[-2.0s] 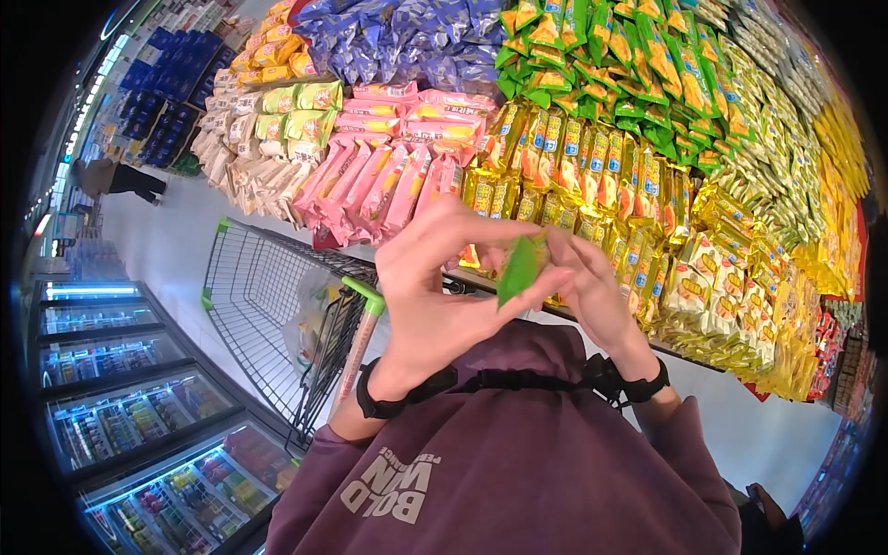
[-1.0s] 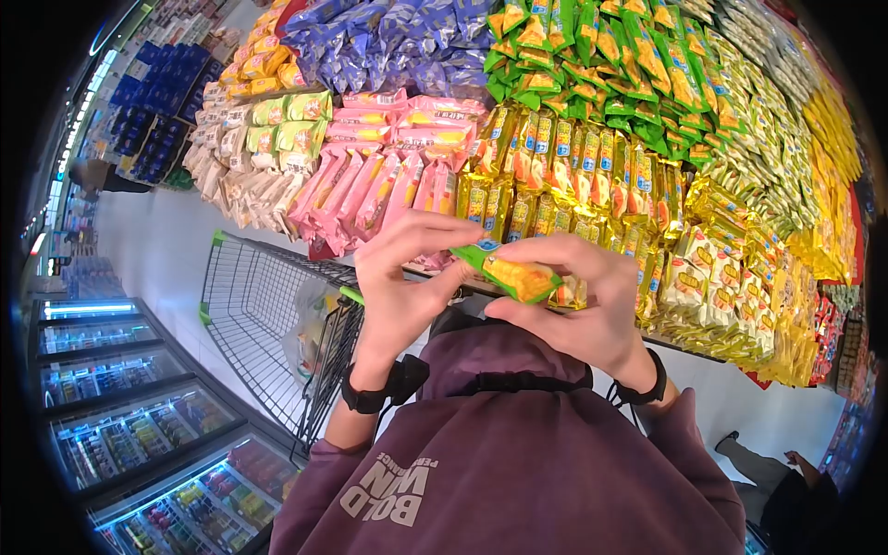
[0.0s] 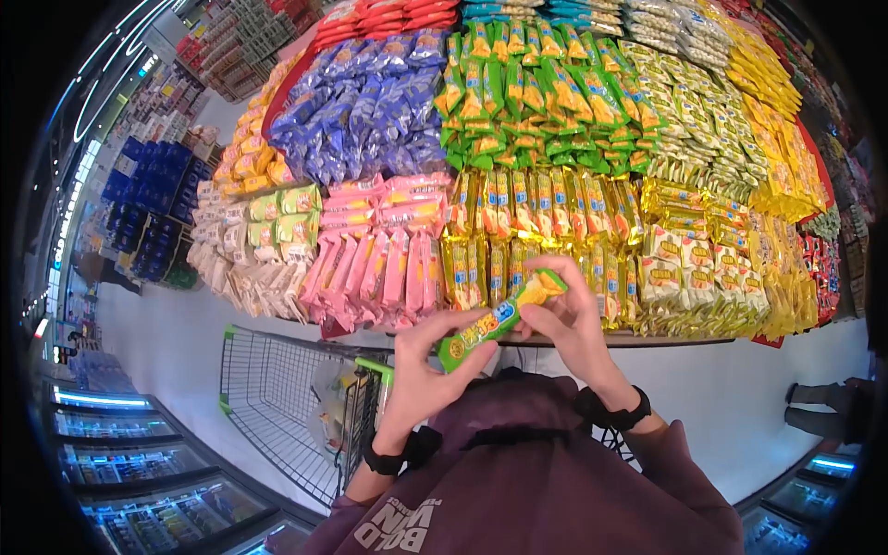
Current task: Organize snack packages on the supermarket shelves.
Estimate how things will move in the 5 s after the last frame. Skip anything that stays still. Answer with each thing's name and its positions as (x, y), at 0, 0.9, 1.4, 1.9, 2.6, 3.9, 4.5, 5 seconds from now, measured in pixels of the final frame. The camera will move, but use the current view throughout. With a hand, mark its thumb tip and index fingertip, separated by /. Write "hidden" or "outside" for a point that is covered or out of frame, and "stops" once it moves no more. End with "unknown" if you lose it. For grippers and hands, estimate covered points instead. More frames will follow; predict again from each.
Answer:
green snack bar packet: (499, 319) (500, 326) (647, 245) (555, 67) (540, 75) (553, 79) hidden hidden
left hand: (486, 346)/(481, 314) (506, 341)/(489, 303) (631, 273)/(623, 224) (576, 114)/(544, 71) (549, 93)/(539, 68) (580, 112)/(563, 75) (561, 160)/(537, 119) (316, 425)/(317, 415)
right hand: (519, 313)/(526, 268) (500, 370)/(521, 355) (673, 217)/(667, 205) (542, 35)/(543, 32) (544, 57)/(522, 44) (639, 127)/(621, 81) (544, 78)/(533, 66) (300, 382)/(282, 362)

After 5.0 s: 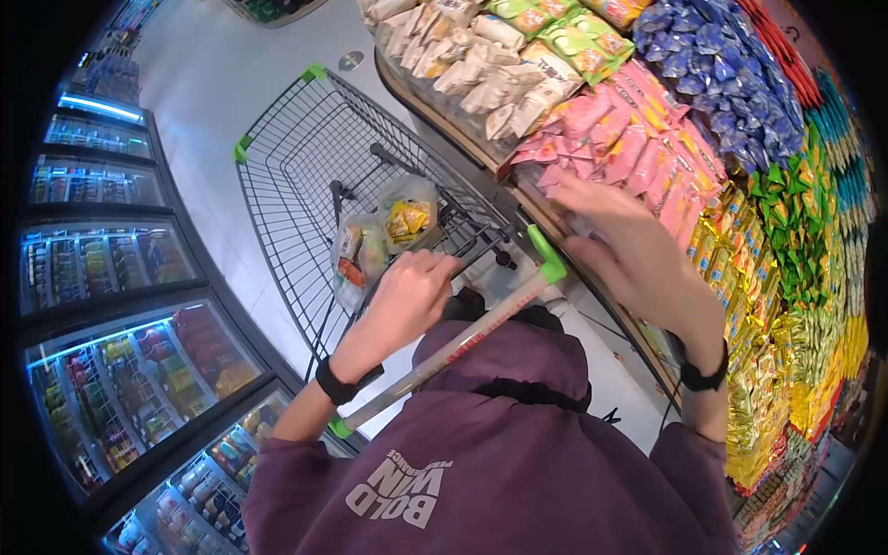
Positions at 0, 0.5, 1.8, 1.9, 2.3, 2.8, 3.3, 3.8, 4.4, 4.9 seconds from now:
gold snack bar packet: hidden hidden (445, 223) (497, 252) (724, 309) (763, 351) (750, 374) (751, 381) (758, 375) (760, 380)
left hand: (447, 277)/(459, 265) (399, 260)/(398, 244) (437, 246)/(435, 214) (476, 270)/(471, 243) (710, 279)/(704, 266) (763, 326)/(757, 323) (757, 358)/(758, 349) (753, 378)/(757, 363) (757, 378)/(758, 362) (759, 385)/(764, 363)
right hand: (575, 245)/(560, 194) (395, 206)/(399, 205) (462, 223)/(461, 219) (530, 259)/(521, 249) (751, 328)/(737, 309) (781, 363)/(770, 350) (738, 409)/(750, 383) (737, 413)/(748, 387) (757, 397)/(756, 379) (762, 392)/(764, 377)

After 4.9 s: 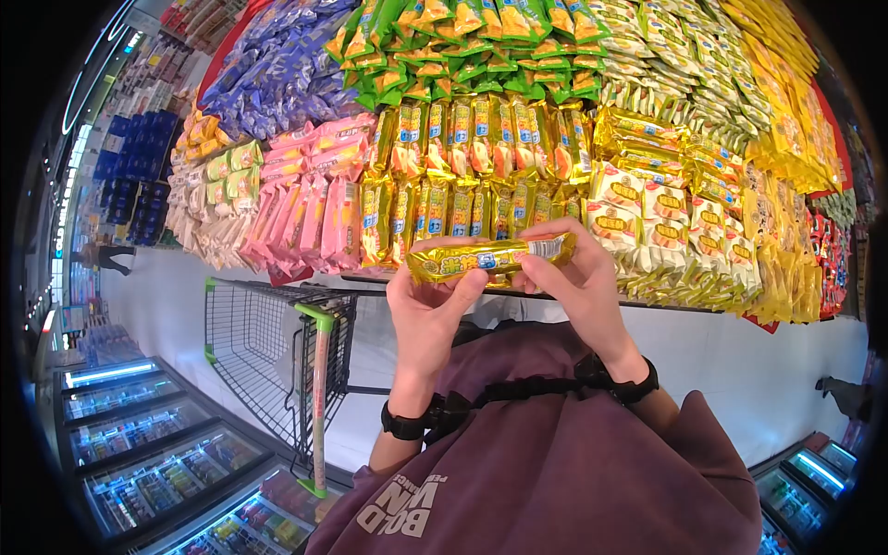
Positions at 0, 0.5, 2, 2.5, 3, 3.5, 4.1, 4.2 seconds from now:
gold snack bar packet: (491, 258) (474, 258) (337, 224) (349, 221) (348, 223) (354, 219) (345, 217) (346, 215)
left hand: (480, 270)/(465, 238) (460, 269)/(433, 225) (349, 274)/(334, 239) (350, 264)/(344, 245) (375, 273)/(351, 234) (373, 264)/(356, 229) (380, 266)/(350, 226) (382, 266)/(349, 226)
right hand: (525, 264)/(524, 239) (507, 288)/(517, 268) (338, 176)/(346, 169) (362, 167)/(365, 166) (347, 203)/(348, 181) (366, 199)/(358, 178) (363, 141)/(363, 134) (358, 153)/(356, 145)

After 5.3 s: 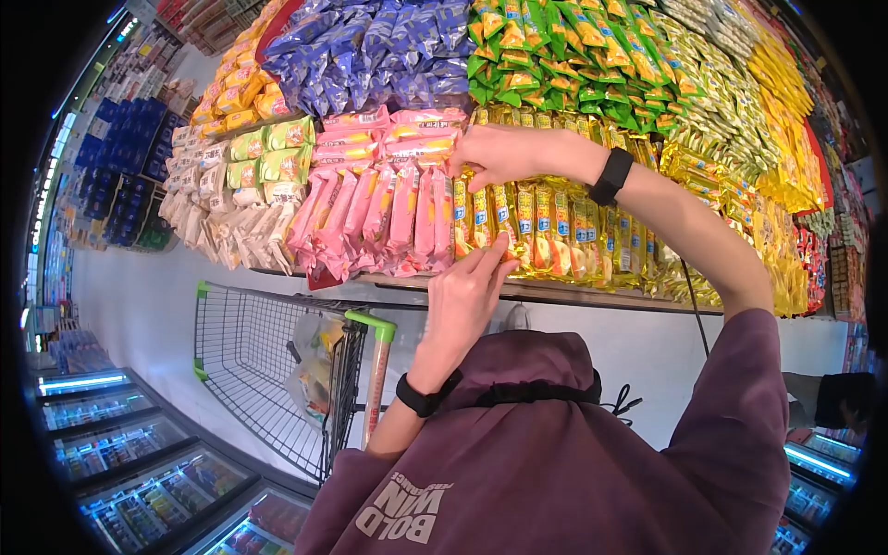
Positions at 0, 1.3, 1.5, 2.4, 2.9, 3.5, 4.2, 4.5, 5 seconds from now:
left hand: (512, 265)/(505, 234) (495, 261)/(506, 220) (495, 261)/(506, 220) (512, 261)/(519, 229) (513, 254)/(517, 229) (520, 253)/(518, 230) (519, 256)/(518, 229) (518, 257)/(517, 230) (543, 270)/(542, 245)
right hand: (474, 190)/(458, 175) (467, 191)/(461, 177) (491, 178)/(493, 159) (509, 190)/(510, 166) (461, 185)/(458, 167) (463, 190)/(460, 173) (487, 185)/(481, 171) (517, 180)/(510, 177) (592, 310)/(584, 300)

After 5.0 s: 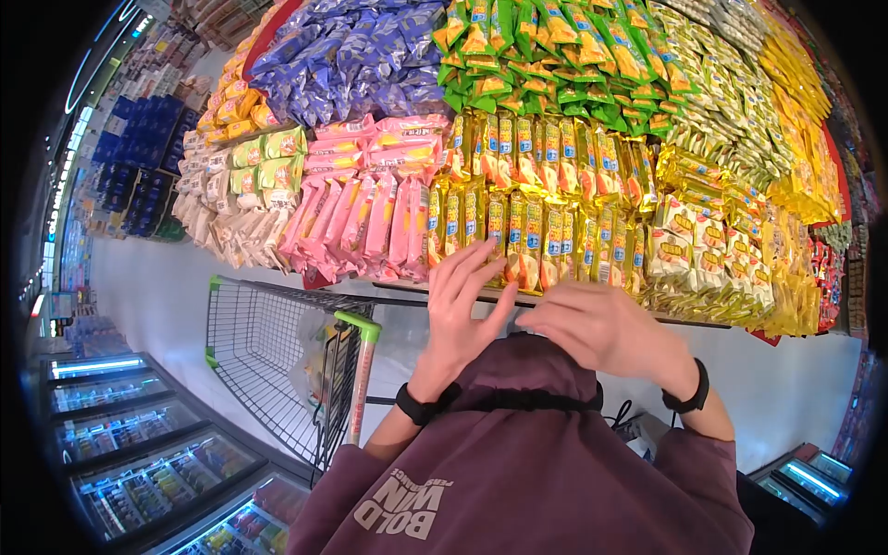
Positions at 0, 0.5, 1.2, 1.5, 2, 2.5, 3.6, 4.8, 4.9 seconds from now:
left hand: (506, 284)/(503, 260) (503, 345)/(506, 335) (339, 325)/(342, 320) (289, 326)/(290, 320) (314, 339)/(320, 337) (335, 340)/(337, 336) (337, 343)/(340, 338) (333, 340)/(333, 336) (325, 345)/(326, 340)
right hand: (544, 332)/(537, 321) (530, 378)/(525, 371) (468, 382)/(464, 374) (391, 393)/(382, 386) (360, 374)/(349, 366) (323, 370)/(318, 360) (339, 339)/(347, 337) (317, 337)/(323, 333) (310, 344)/(317, 339)

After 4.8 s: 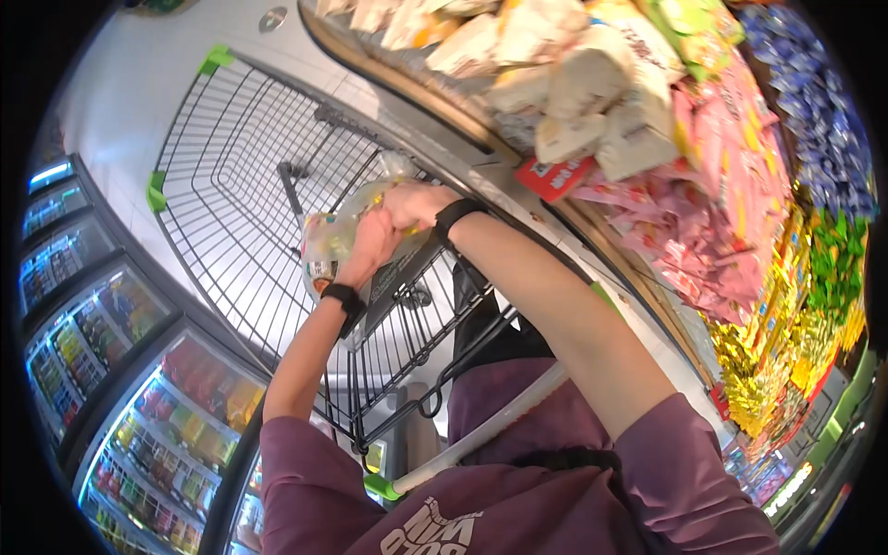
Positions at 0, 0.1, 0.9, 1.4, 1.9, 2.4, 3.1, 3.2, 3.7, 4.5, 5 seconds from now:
yellow pouch of mini biscuits: (395, 215) (404, 226) (745, 413) (791, 399) (786, 410) (794, 401) (794, 403) (786, 410) (791, 405) (791, 394) (785, 398)
left hand: (396, 225)/(395, 216) (391, 234)/(392, 225) (757, 404)/(772, 388) (785, 416)/(799, 396) (780, 419)/(796, 404) (803, 398)/(801, 395) (791, 411)/(802, 401) (784, 415)/(793, 413) (786, 418)/(801, 396) (782, 410)/(793, 391) (703, 387)/(712, 385)
right hand: (392, 222)/(397, 216) (385, 235)/(394, 228) (757, 435)/(760, 387) (806, 400)/(802, 385) (797, 409)/(805, 398) (806, 399)/(804, 397) (790, 412)/(799, 404) (784, 411)/(795, 408) (795, 415)/(805, 392) (790, 412)/(800, 388) (785, 410)/(796, 388)

